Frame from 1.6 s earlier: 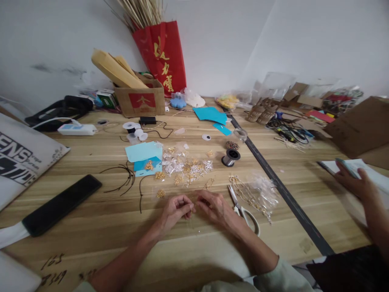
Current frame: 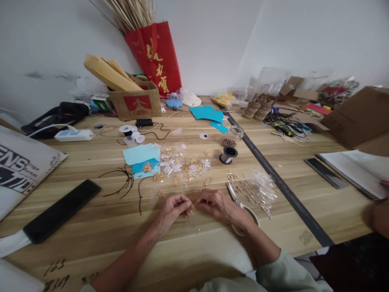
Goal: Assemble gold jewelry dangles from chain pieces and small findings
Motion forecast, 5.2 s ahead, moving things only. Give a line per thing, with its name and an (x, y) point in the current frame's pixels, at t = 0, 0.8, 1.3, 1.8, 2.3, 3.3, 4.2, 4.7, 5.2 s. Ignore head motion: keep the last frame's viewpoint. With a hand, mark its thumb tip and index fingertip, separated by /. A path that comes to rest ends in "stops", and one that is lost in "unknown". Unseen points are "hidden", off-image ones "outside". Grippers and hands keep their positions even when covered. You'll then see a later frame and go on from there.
left hand: (194, 203)/(190, 207) (195, 202)/(191, 208) (191, 203)/(189, 204) (190, 201)/(188, 206) (195, 208)/(192, 210) (195, 210)/(193, 215) (193, 205)/(191, 213) (194, 205)/(191, 210) (193, 207)/(188, 209)
right hand: (200, 203)/(196, 206) (200, 207)/(199, 212) (199, 206)/(199, 208) (200, 203)/(200, 206) (197, 207)/(197, 209) (194, 204)/(194, 206) (193, 207)/(191, 208) stops

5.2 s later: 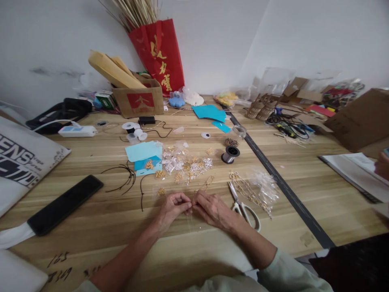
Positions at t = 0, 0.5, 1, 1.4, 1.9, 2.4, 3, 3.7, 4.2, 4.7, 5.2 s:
left hand: (195, 204)/(190, 207) (193, 206)/(189, 206) (193, 205)/(191, 207) (192, 206)/(191, 207) (191, 205)/(191, 207) (191, 202)/(192, 205) (192, 202)/(192, 204) (189, 196)/(186, 198) (187, 195)/(186, 198) (189, 198)/(189, 201) (189, 203)/(192, 204)

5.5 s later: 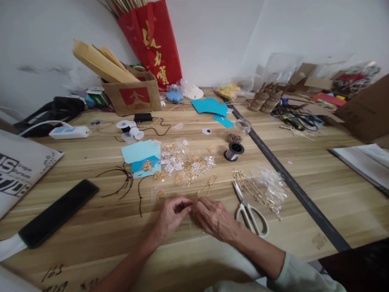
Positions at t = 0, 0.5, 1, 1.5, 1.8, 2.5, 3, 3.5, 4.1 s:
right hand: (196, 212)/(196, 215) (197, 211)/(196, 215) (197, 211)/(194, 213) (202, 207)/(196, 200) (196, 213)/(187, 206) (196, 212)/(187, 207) (196, 213)/(186, 207) (196, 212)/(186, 207) (193, 208)/(193, 208)

